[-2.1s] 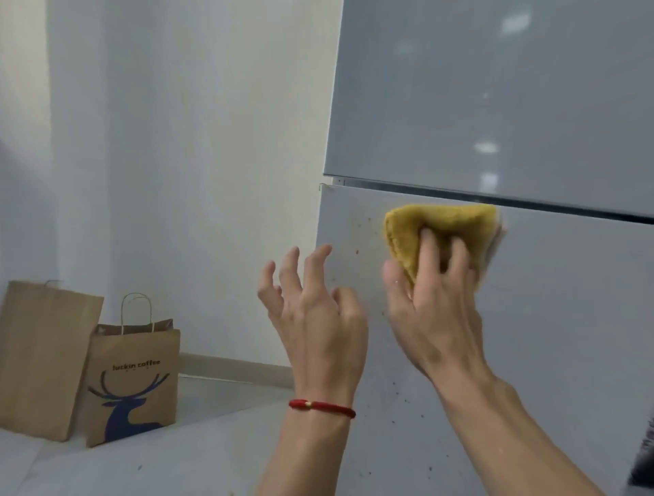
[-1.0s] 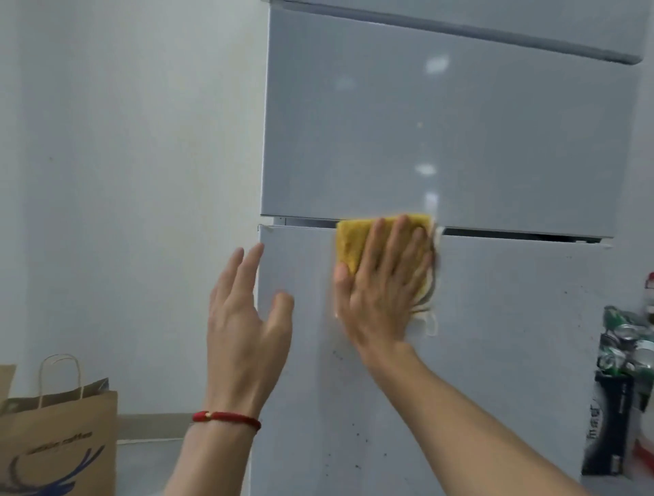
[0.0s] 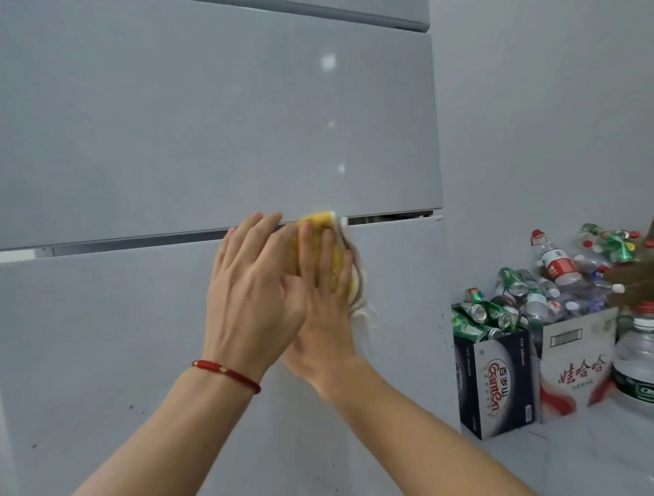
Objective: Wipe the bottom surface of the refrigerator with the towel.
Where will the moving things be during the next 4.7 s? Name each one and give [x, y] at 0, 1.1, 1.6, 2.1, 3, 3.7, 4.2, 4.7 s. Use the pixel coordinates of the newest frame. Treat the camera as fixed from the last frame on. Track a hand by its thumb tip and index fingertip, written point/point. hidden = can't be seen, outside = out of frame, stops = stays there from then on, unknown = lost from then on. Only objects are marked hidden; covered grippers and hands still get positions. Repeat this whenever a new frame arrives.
yellow towel: [325, 261] [430, 274] [78, 342] [310, 367] [349, 357] [273, 413] [143, 483] [455, 392]
left hand: [279, 279]/[288, 230] [102, 351]/[127, 291] outside outside outside/[187, 417] outside outside outside
right hand: [265, 294]/[288, 236] [413, 268]/[453, 249] [10, 393]/[43, 318] [283, 388]/[307, 334] [323, 385]/[342, 335] [217, 430]/[268, 387] outside/[99, 489] [441, 393]/[472, 381]

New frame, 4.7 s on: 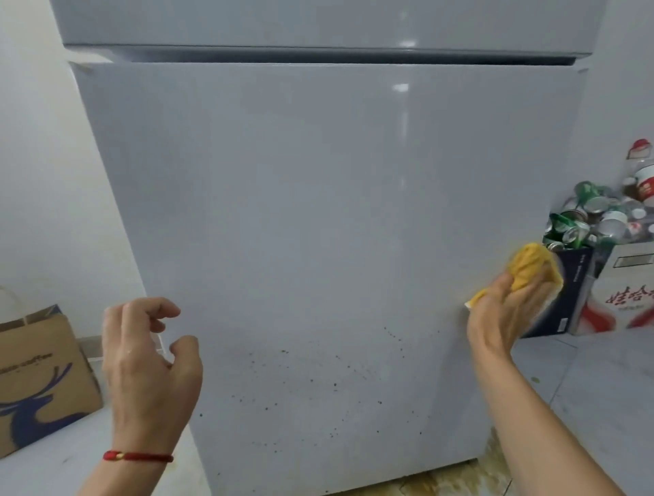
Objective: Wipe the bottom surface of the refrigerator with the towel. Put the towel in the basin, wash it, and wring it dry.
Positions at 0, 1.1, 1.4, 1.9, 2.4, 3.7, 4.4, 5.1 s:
yellow towel: [526, 278] [482, 285] [457, 276] [121, 413] outside hidden hidden hidden
left hand: [177, 341]/[172, 311] [225, 335]/[225, 307] [192, 325]/[186, 300] outside outside unknown
right hand: [511, 276]/[547, 270] [467, 306]/[482, 271] [441, 291]/[463, 262] [84, 409]/[83, 408] outside unknown

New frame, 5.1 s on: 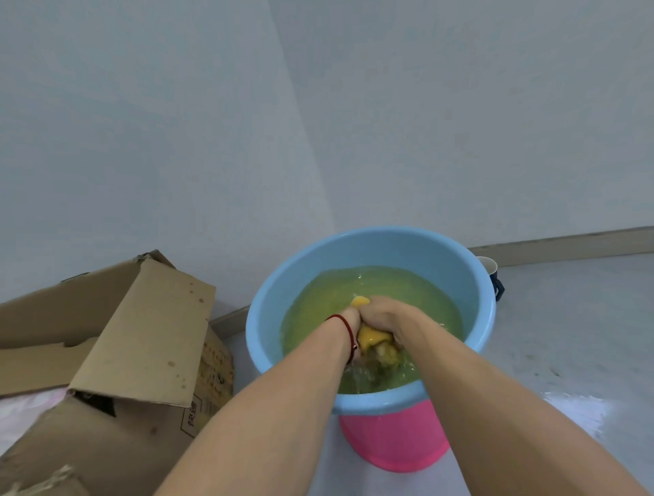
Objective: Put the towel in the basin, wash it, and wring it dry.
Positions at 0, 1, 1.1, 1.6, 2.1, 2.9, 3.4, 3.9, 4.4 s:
yellow towel: [375, 337] [378, 324] [373, 316] [343, 271] [359, 290] [358, 298] [367, 285] [357, 304] [368, 294]
left hand: [367, 314]/[379, 329] [363, 297]/[368, 317] [364, 289]/[361, 312] [354, 228]/[359, 238] [395, 324]/[384, 304] [342, 301]/[345, 298] [346, 274]/[352, 273] [352, 341]/[345, 331] [349, 290]/[354, 281]
right hand: [359, 307]/[362, 323] [366, 290]/[382, 305] [363, 281]/[380, 296] [338, 289]/[347, 251] [361, 281]/[340, 255] [358, 326]/[363, 317] [355, 250]/[347, 282] [369, 316]/[370, 310] [356, 276]/[346, 290]

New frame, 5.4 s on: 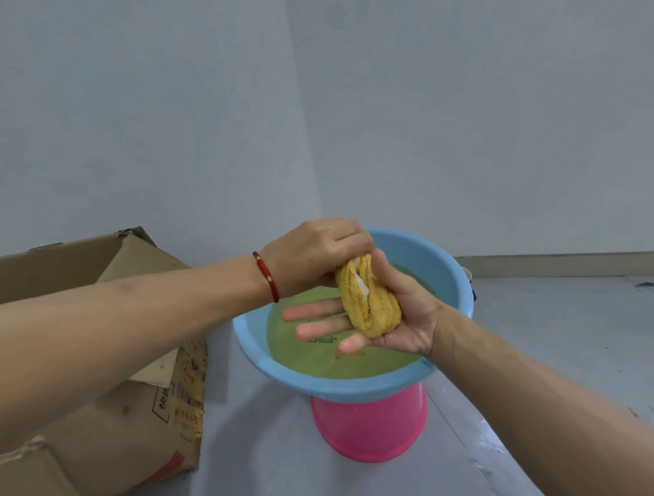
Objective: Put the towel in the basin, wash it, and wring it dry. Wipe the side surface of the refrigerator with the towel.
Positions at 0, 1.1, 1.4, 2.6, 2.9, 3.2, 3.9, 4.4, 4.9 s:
yellow towel: [366, 295] [356, 305] [357, 308] [446, 278] outside outside hidden hidden hidden
left hand: [355, 251]/[360, 251] [331, 304]/[341, 303] [342, 278]/[355, 276] [455, 292]/[434, 284] outside outside unknown
right hand: [356, 261]/[298, 287] [358, 331]/[363, 322] [340, 339]/[338, 327] [443, 313]/[459, 283] outside outside unknown

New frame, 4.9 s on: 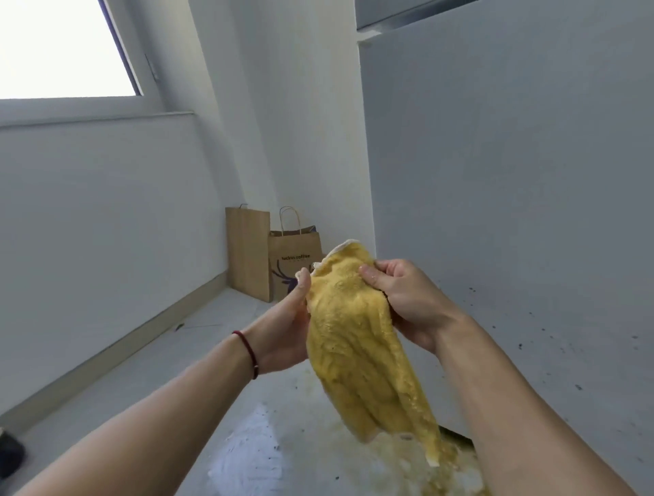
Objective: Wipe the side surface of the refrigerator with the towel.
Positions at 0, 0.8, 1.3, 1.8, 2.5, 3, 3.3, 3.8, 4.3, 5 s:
yellow towel: [360, 348] [361, 384] [402, 381] [517, 376] [393, 289] [412, 290] [635, 325] [647, 331] outside [457, 310]
left hand: [311, 273]/[345, 294] [346, 364]/[353, 341] [394, 336]/[395, 343] [501, 311]/[475, 304] [349, 281]/[340, 267] [357, 278]/[352, 264] [407, 295]/[410, 274] [507, 322]/[525, 300] [483, 325]/[504, 306] [373, 318]/[368, 291]
right hand: [361, 268]/[343, 278] [390, 354]/[386, 330] [433, 346]/[437, 350] [634, 376]/[517, 344] [400, 309]/[370, 285] [397, 312]/[380, 281] [601, 340]/[601, 310] [605, 345]/[630, 318] [638, 320]/outside [428, 314]/[470, 292]

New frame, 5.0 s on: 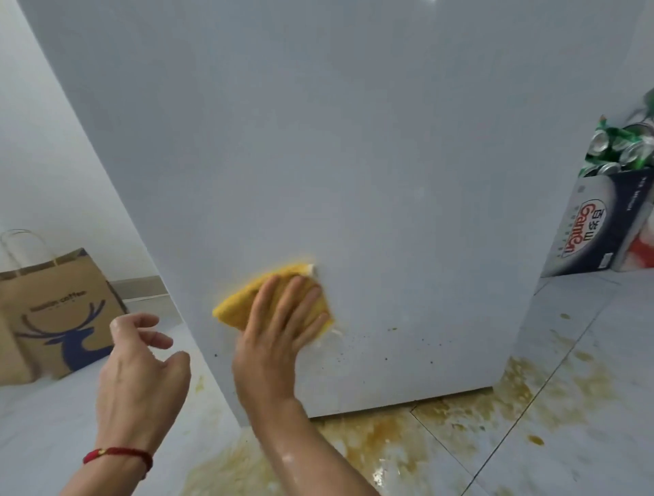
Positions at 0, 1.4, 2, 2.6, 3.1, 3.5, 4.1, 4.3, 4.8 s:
yellow towel: [278, 302] [383, 329] [272, 369] [316, 366] [498, 348] [430, 370] [392, 380] [303, 398] [355, 392]
left hand: [177, 354]/[158, 322] [185, 381]/[177, 373] [191, 397]/[179, 385] [249, 386]/[253, 389] [283, 409]/[292, 408] [316, 411]/[324, 410] [261, 420]/[272, 420] [239, 420]/[252, 419] [190, 436]/[200, 426]
right hand: [250, 317]/[284, 278] [374, 350]/[384, 312] [294, 383]/[248, 374] [318, 371]/[309, 358] [515, 337]/[511, 344] [436, 362]/[427, 362] [431, 419]/[421, 397] [339, 406]/[327, 389] [332, 389]/[342, 392]

